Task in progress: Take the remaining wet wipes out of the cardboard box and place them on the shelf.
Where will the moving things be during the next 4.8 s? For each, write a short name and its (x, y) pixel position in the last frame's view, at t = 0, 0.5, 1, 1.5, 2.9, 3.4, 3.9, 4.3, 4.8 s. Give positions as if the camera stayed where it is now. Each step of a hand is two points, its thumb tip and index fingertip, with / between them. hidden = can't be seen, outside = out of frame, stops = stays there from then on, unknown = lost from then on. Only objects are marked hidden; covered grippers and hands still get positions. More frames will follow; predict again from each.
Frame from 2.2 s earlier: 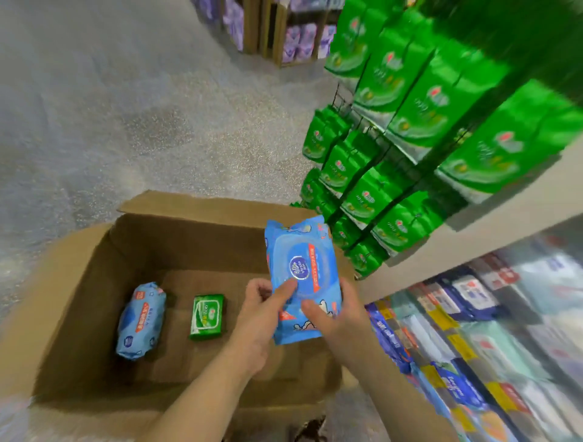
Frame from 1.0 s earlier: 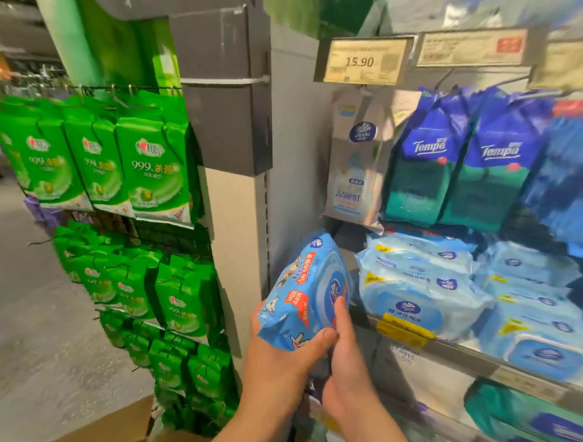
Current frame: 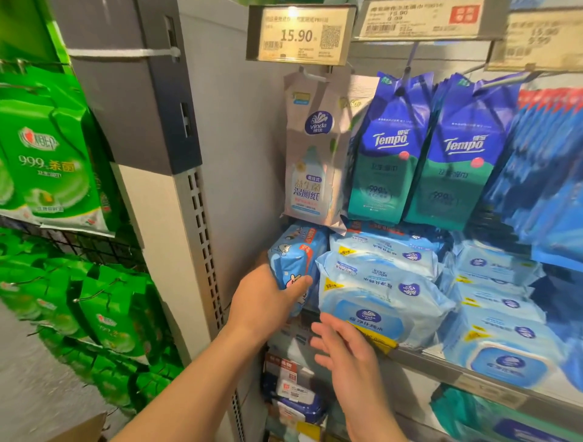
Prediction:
blue wet wipes pack: (297, 257) (304, 244) (307, 232) (310, 234) hidden hidden hidden hidden hidden
left hand: (310, 274)/(292, 276) (314, 260)/(299, 248) (315, 241)/(299, 237) (305, 234)/(293, 238) unknown
right hand: (320, 323)/(318, 314) (338, 335)/(334, 326) (359, 363)/(350, 355) (373, 380)/(358, 373) outside outside outside outside outside

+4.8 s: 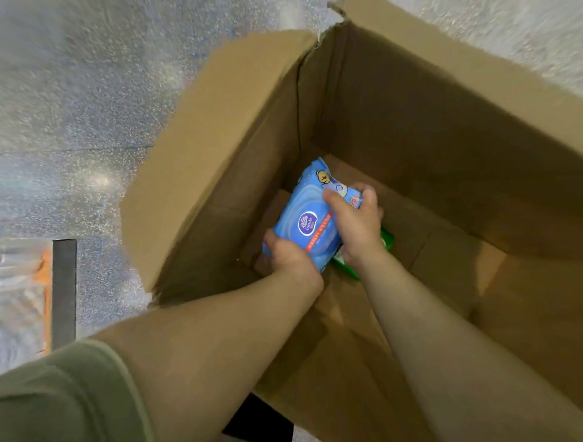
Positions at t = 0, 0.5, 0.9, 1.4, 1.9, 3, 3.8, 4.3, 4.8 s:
blue wet wipes pack: (312, 217) (522, 287) hidden hidden hidden hidden hidden hidden hidden
left hand: (272, 223)/(290, 228) (414, 250)/(488, 275) unknown
right hand: (323, 189)/(343, 186) outside unknown

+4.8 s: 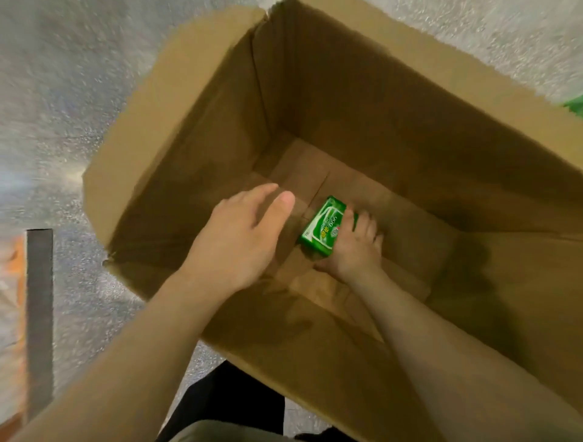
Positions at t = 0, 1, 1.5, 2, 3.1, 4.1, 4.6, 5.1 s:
small green wet wipes pack: (327, 226) (500, 350) hidden hidden hidden hidden hidden hidden
left hand: (286, 190)/(279, 180) outside unknown
right hand: (311, 262)/(354, 202) outside unknown

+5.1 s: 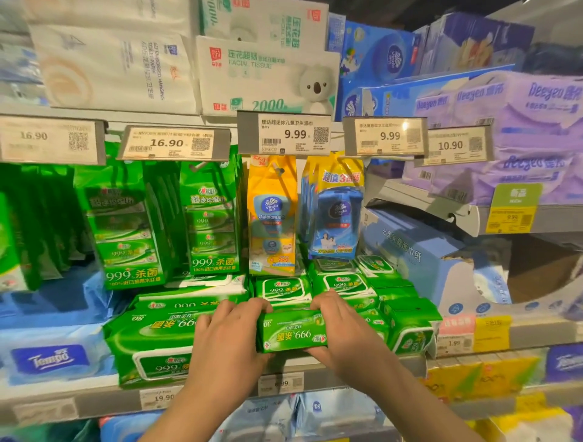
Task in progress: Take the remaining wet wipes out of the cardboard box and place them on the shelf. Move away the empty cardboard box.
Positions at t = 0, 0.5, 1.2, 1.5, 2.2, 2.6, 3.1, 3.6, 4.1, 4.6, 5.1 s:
small green wet wipes pack: (292, 330) (293, 334) (286, 340) (284, 340) (274, 353) hidden hidden hidden hidden hidden hidden
left hand: (279, 353)/(273, 307) (278, 352)/(268, 304) (272, 347)/(272, 321) (269, 345)/(267, 329) outside/(149, 406) unknown
right hand: (305, 366)/(307, 313) (298, 362)/(304, 313) (294, 361)/(293, 318) (302, 363)/(298, 320) outside/(233, 413) outside unknown

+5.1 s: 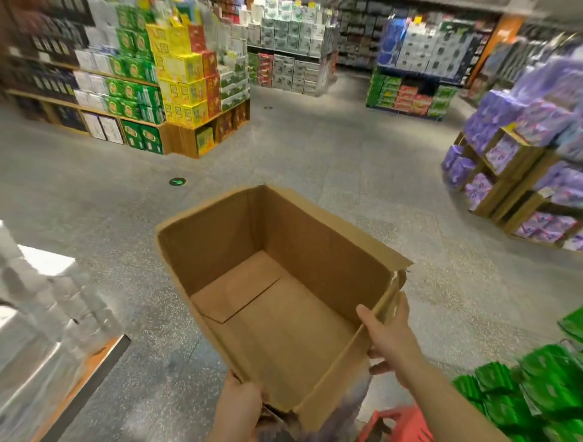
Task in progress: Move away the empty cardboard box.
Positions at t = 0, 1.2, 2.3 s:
open cardboard box: (282, 301) (160, 187) (119, 249)
left hand: (269, 388)/(256, 367) (139, 213)/(124, 212) (112, 265)/(106, 263)
right hand: (357, 305)/(400, 284) (194, 187)/(203, 194) (145, 252)/(151, 250)

